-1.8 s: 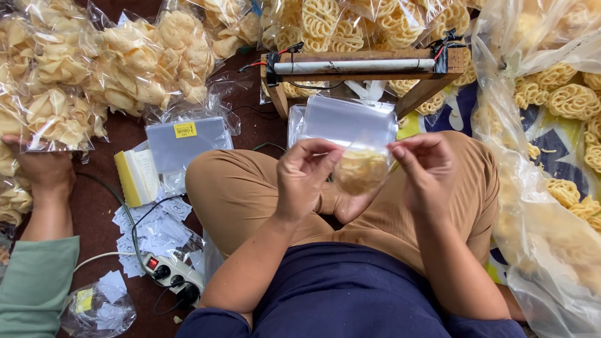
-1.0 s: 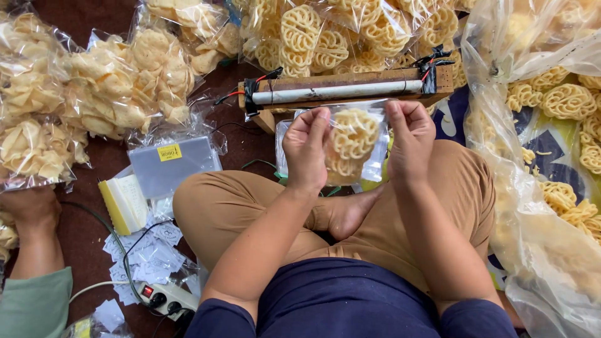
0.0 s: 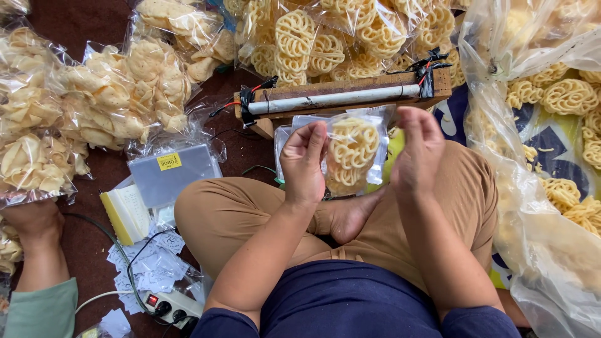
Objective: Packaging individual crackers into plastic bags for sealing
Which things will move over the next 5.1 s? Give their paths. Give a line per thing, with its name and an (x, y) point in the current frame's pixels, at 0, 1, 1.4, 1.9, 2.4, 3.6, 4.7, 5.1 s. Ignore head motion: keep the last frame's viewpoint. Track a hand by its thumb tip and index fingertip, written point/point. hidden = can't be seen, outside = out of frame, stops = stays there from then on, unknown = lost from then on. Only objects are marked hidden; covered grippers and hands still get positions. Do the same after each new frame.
clear plastic bag: hidden hidden hidden (334, 170) (387, 237) hidden (396, 231) (379, 230)
round lattice cracker: hidden hidden hidden hidden hidden hidden (423, 211) (395, 213)
left hand: (323, 127)/(325, 131) outside (43, 206)/(46, 193) (313, 170)/(308, 166) (394, 221)/(392, 229) unknown
right hand: (403, 113)/(400, 111) (327, 181)/(325, 157) (341, 172)/(344, 173) (357, 173)/(362, 168) (397, 223)/(400, 227) outside (443, 228)/(459, 216) (408, 233)/(399, 226)

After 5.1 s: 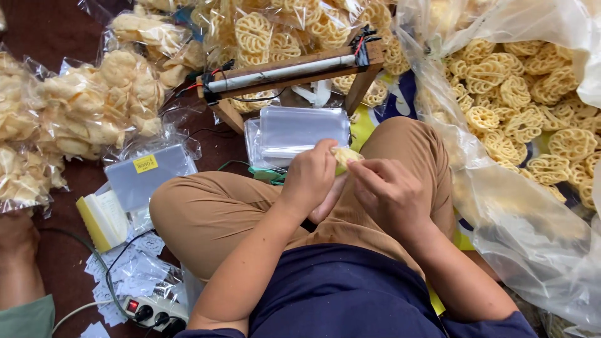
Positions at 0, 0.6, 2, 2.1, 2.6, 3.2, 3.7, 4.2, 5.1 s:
clear plastic bag: (340, 183) (357, 182) (360, 168) (356, 161) (360, 148) (335, 177) (340, 162) (352, 156) (320, 153)
round lattice cracker: (347, 157) (356, 187) (350, 185) (353, 179) hidden hidden hidden hidden hidden
round lattice cracker: hidden hidden (363, 159) (358, 147) (358, 145) (326, 181) hidden hidden hidden
round lattice cracker: hidden hidden hidden hidden (404, 111) (360, 158) (341, 159) (350, 155) (319, 150)
left hand: (328, 154)/(337, 144) (366, 201)/(358, 154) (367, 160)/(368, 145) (360, 146)/(361, 135) (373, 161)/(364, 136) (342, 196)/(337, 171) (348, 186)/(340, 161) (343, 173)/(341, 153) (233, 181)/(231, 155)
right hand: (362, 174)/(352, 167) (382, 157)/(383, 155) (464, 96)/(465, 85) (494, 98)/(519, 80) (428, 112)/(426, 93) (379, 137)/(366, 132) (364, 152)/(365, 153) (222, 256)/(195, 204) (405, 113)/(329, 106)

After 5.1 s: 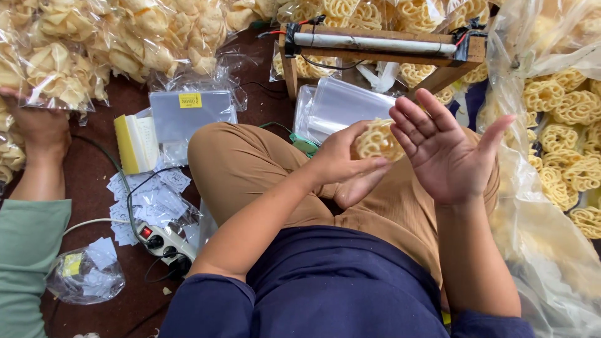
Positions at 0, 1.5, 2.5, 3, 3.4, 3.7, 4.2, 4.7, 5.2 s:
clear plastic bag: (378, 143) (386, 158) (386, 148) (378, 130) (381, 111) (380, 105) (380, 103) (381, 103) (357, 133)
round lattice cracker: hidden hidden hidden hidden hidden (370, 134) (371, 131) (371, 131) (350, 154)
round lattice cracker: (378, 140) (387, 153) (387, 146) (378, 130) (381, 110) (381, 94) (382, 93) (383, 93) (359, 124)
left hand: (285, 145)/(286, 120) (390, 138)/(391, 120) (367, 132)/(368, 118) (347, 116)/(347, 108) (356, 102)/(356, 97) (358, 69)/(357, 73) (358, 69)/(356, 72) (357, 70)/(356, 72) (327, 110)/(327, 111)
right hand: (507, 126)/(417, 97) (422, 139)/(416, 131) (428, 124)/(428, 113) (412, 116)/(405, 102) (411, 92)/(413, 95) (418, 67)/(420, 75) (420, 68)/(422, 74) (423, 69)/(423, 75) (416, 105)/(413, 109)

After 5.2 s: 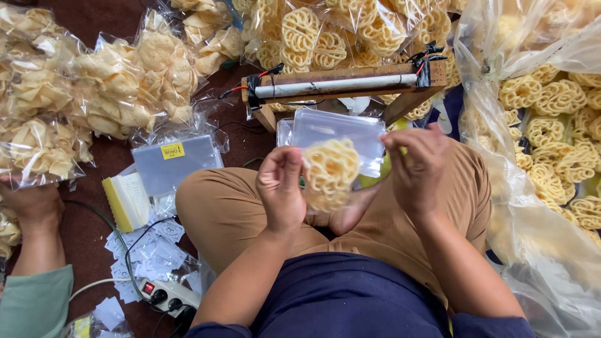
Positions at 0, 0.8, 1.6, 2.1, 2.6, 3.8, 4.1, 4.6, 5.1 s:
clear plastic bag: hidden hidden hidden (368, 199) (339, 176) (375, 210) (358, 209) (386, 210) (354, 185)
round lattice cracker: hidden hidden hidden hidden (564, 154) (395, 186) (379, 182) (379, 212) (356, 178)
left hand: (297, 155)/(299, 155) (324, 161)/(319, 162) (321, 168)/(325, 157) (373, 176)/(371, 175) (321, 166)/(316, 143) (383, 214)/(397, 191) (372, 199)/(378, 171) (378, 225)/(387, 202) (353, 186)/(352, 167)
right hand: (385, 137)/(383, 141) (343, 160)/(347, 162) (344, 159)/(344, 163) (364, 188)/(379, 182) (552, 154)/(599, 150) (400, 182)/(400, 161) (399, 190)/(401, 166) (421, 195)/(429, 190) (545, 131)/(553, 124)

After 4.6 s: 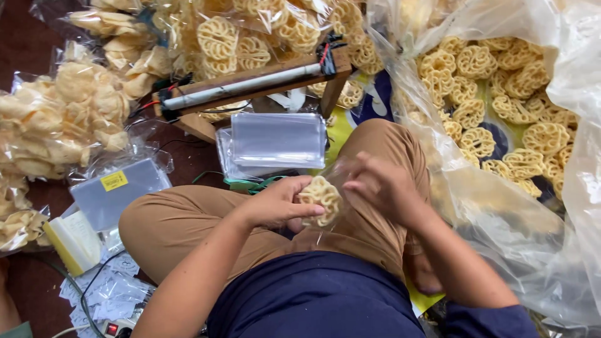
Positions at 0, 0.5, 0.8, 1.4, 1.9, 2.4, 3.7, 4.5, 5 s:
clear plastic bag: (324, 197) (295, 179) (315, 171) (306, 196) (309, 166) (333, 185) (299, 206) (297, 241) (286, 212)
round lattice cracker: (319, 200) (296, 172) (316, 165) (300, 201) (287, 161) (322, 206) (300, 225) (298, 266) hidden
round lattice cracker: hidden hidden (435, 88) (313, 182) (321, 160) (331, 181) (293, 202) hidden hidden
round lattice cracker: hidden hidden hidden hidden hidden hidden (303, 181) (293, 225) (280, 200)
left hand: (319, 213)/(327, 189) (293, 180)/(292, 162) (322, 183)/(318, 151) (311, 217)/(307, 174) (317, 202)/(304, 159) (339, 199)/(336, 166) (313, 210)/(299, 171) (313, 234)/(304, 198) (293, 211)/(268, 162)
right hand: (352, 175)/(358, 169) (469, 97)/(475, 90) (430, 94)/(436, 74) (322, 179)/(327, 170) (330, 161)/(341, 164) (369, 142)/(365, 143) (308, 192)/(305, 165) (296, 209)/(298, 205) (302, 170)/(288, 164)

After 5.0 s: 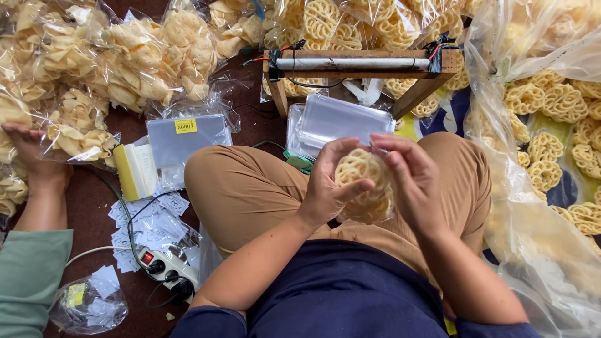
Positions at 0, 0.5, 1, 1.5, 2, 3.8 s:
clear plastic bag: (363, 186) (369, 162) (361, 138) (364, 115) (362, 120) hidden
round lattice cracker: (361, 174) (369, 160) (361, 138) (366, 111) (363, 108) hidden
left hand: (372, 186)/(354, 137) (358, 161)/(354, 149) (333, 135)/(330, 132) (343, 95)/(342, 97) (339, 82)/(337, 88) (2, 127)/(14, 128)
right hand: (396, 149)/(379, 142) (407, 141)/(404, 147) (398, 130)/(389, 121) (401, 84)/(399, 92) (398, 79)/(402, 84) (343, 159)/(344, 138)

